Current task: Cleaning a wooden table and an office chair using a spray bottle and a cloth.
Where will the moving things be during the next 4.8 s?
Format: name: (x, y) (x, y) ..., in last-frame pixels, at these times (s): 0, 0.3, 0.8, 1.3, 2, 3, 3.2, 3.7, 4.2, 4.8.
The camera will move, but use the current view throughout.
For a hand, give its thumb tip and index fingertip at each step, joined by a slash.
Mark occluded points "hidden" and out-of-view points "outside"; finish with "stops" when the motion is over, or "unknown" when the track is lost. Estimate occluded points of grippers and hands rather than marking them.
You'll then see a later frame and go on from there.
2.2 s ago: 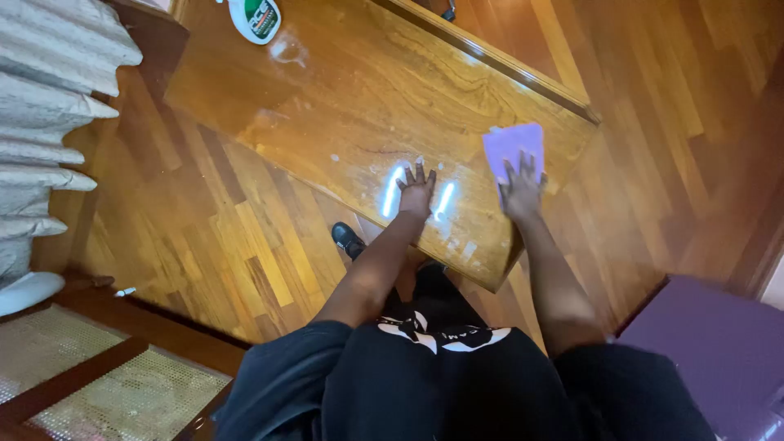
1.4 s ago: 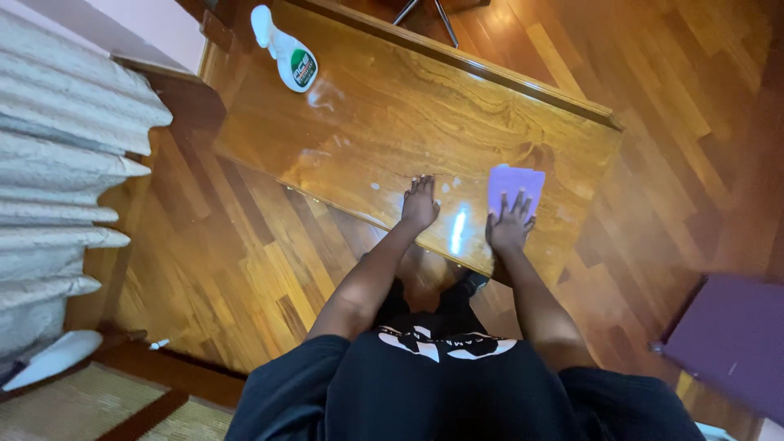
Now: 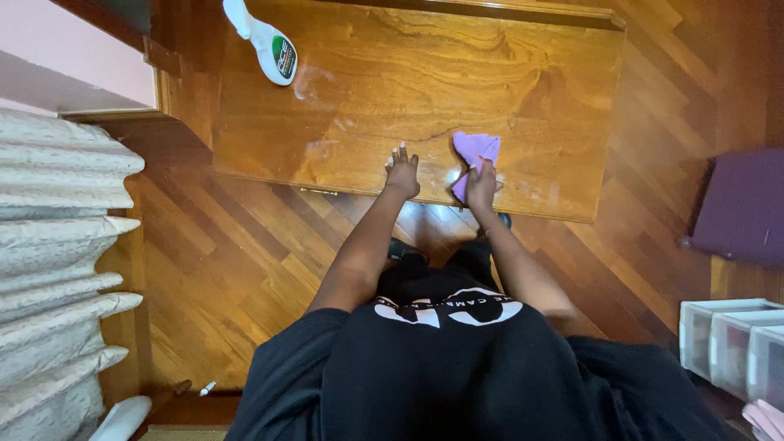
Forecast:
purple cleaning cloth: (475, 159) (484, 151) (478, 152) (516, 148) (518, 156) (476, 144) (482, 142) (479, 141) (401, 139) (382, 124)
left hand: (413, 184)/(414, 154) (413, 186)/(413, 155) (409, 189)/(413, 154) (411, 189)/(417, 152) (422, 191)/(416, 150) (435, 175)/(421, 139) (435, 174)/(418, 139) (429, 158)/(412, 132) (403, 158)/(400, 130) (400, 149)/(388, 114)
right hand: (473, 166)/(480, 156) (509, 153)/(502, 149) (468, 175)/(468, 150) (490, 163)/(507, 139) (493, 170)/(514, 150) (478, 173)/(475, 146) (481, 169)/(483, 142) (469, 162)/(479, 138) (395, 166)/(394, 139) (448, 121)/(443, 115)

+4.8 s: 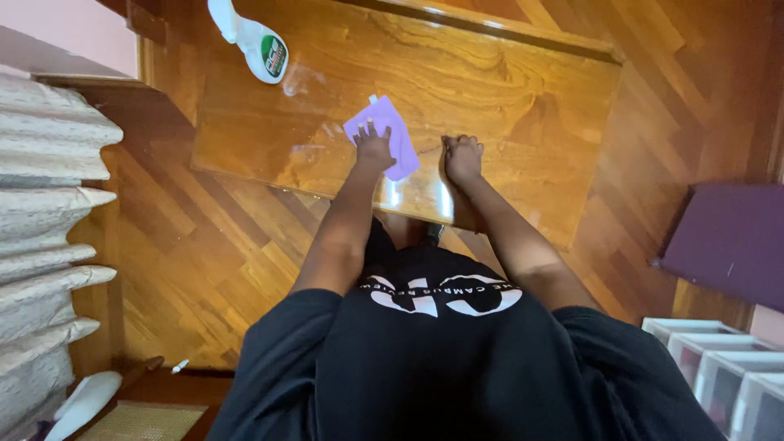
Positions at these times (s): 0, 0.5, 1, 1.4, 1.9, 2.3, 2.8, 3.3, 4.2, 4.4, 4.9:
purple cleaning cloth: (381, 136) (384, 137) (384, 136) (385, 136) (386, 137) (385, 136) (396, 138) (396, 137) (397, 138) (399, 139) (403, 140)
left hand: (396, 163)/(388, 125) (394, 167)/(389, 127) (393, 166)/(390, 127) (393, 168)/(390, 127) (397, 168)/(392, 126) (396, 167)/(392, 125) (404, 168)/(405, 129) (404, 169)/(406, 130) (404, 169)/(406, 130) (406, 170)/(409, 131) (410, 173)/(413, 133)
right hand: (447, 144)/(443, 137) (465, 153)/(460, 148) (464, 166)/(459, 157) (488, 147)/(484, 132) (490, 163)/(484, 152) (482, 156)/(476, 143) (469, 173)/(464, 160) (487, 167)/(481, 156) (492, 179)/(490, 168) (479, 184)/(477, 174) (499, 183)/(494, 172)

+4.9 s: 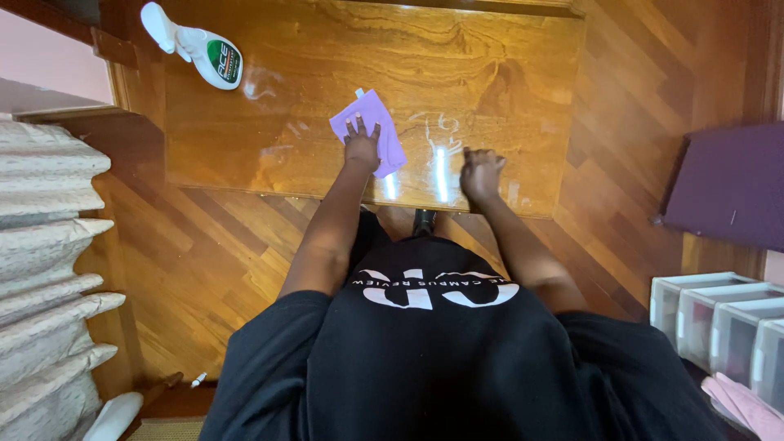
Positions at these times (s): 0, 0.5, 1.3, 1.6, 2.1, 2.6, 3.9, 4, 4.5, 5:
right hand: (468, 161)/(462, 150) (467, 151)/(463, 142) (469, 149)/(463, 135) (467, 169)/(459, 157) (468, 179)/(460, 167) (445, 127)/(435, 116) (445, 158)/(439, 148) (451, 165)/(442, 153) (451, 180)/(442, 169) (462, 178)/(454, 169)

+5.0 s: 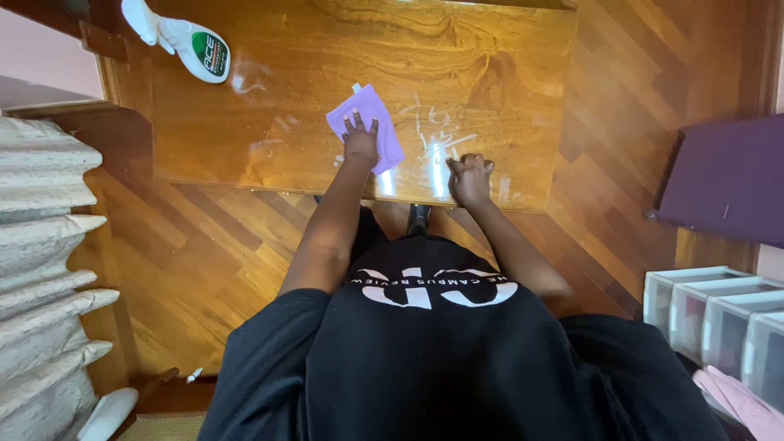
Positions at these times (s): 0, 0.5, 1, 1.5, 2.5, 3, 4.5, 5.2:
purple cleaning cloth: (365, 127) (389, 134) (456, 133) (471, 88) (525, 43) (400, 30) (411, 110) (426, 119)
left hand: (378, 158)/(375, 117) (397, 158)/(397, 128) (374, 134)/(374, 123) (348, 135)/(331, 112) (340, 133)/(324, 107) (345, 139)/(335, 107) (368, 157)/(355, 128) (311, 132)/(300, 115)
right hand: (455, 169)/(448, 160) (431, 152)/(423, 134) (464, 162)/(467, 136) (459, 118)/(462, 77) (503, 66)/(514, 29) (391, 58)/(381, 22) (432, 100)/(428, 101) (409, 140)/(402, 115)

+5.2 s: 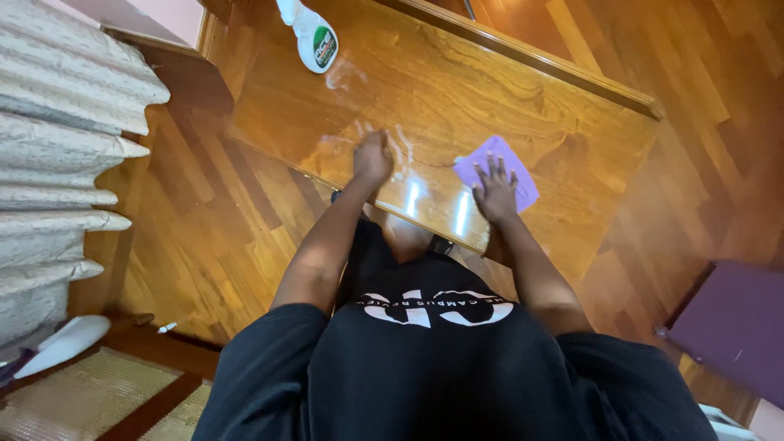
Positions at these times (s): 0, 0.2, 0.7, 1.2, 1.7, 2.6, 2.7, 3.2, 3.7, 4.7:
purple cleaning cloth: (496, 174) (487, 174) (345, 126) (396, 99) (312, 105) (270, 113) (265, 119) (329, 114) (382, 110) (449, 183)
white spray bottle with green label: (312, 37) (312, 37) (302, 29) (268, 3) outside outside outside (264, 1) (306, 19) (368, 50)
left hand: (388, 149)/(384, 130) (339, 106)/(315, 91) (312, 45)/(276, 9) (277, 11)/outside outside outside outside (274, 7)/outside (318, 26)/(306, 4) (379, 56)/(369, 35)
right hand: (473, 187)/(475, 162) (462, 171)/(477, 151) (324, 138)/(324, 115) (372, 97)/(386, 76) (299, 119)/(289, 99) (245, 133)/(233, 115) (240, 143)/(226, 127) (310, 134)/(305, 115) (359, 116)/(365, 94) (420, 188)/(429, 169)

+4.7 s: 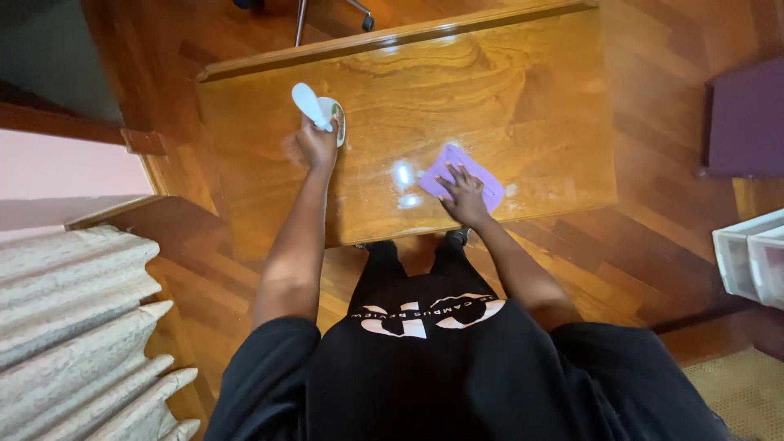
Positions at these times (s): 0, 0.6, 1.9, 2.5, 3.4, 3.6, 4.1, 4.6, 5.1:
purple cleaning cloth: (462, 179) (530, 163) (526, 172) (555, 179) (400, 219) (363, 214) (343, 196) (323, 158) (323, 176)
white spray bottle with green label: (322, 116) (339, 113) (347, 115) stops
left hand: (335, 115)/(315, 103) (349, 117)/(331, 100) (380, 186)/(351, 173) (386, 207)/(359, 185) (288, 242)/(267, 232) (275, 244)/(252, 243) (273, 233)/(245, 229) (270, 235)/(243, 227) (277, 234)/(243, 225)
right hand: (439, 200)/(436, 178) (502, 166)/(512, 142) (504, 179)/(511, 151) (527, 176)/(549, 154) (372, 223)/(388, 200) (346, 229)/(353, 201) (325, 212)/(321, 183) (304, 177)/(301, 148) (315, 202)/(300, 180)

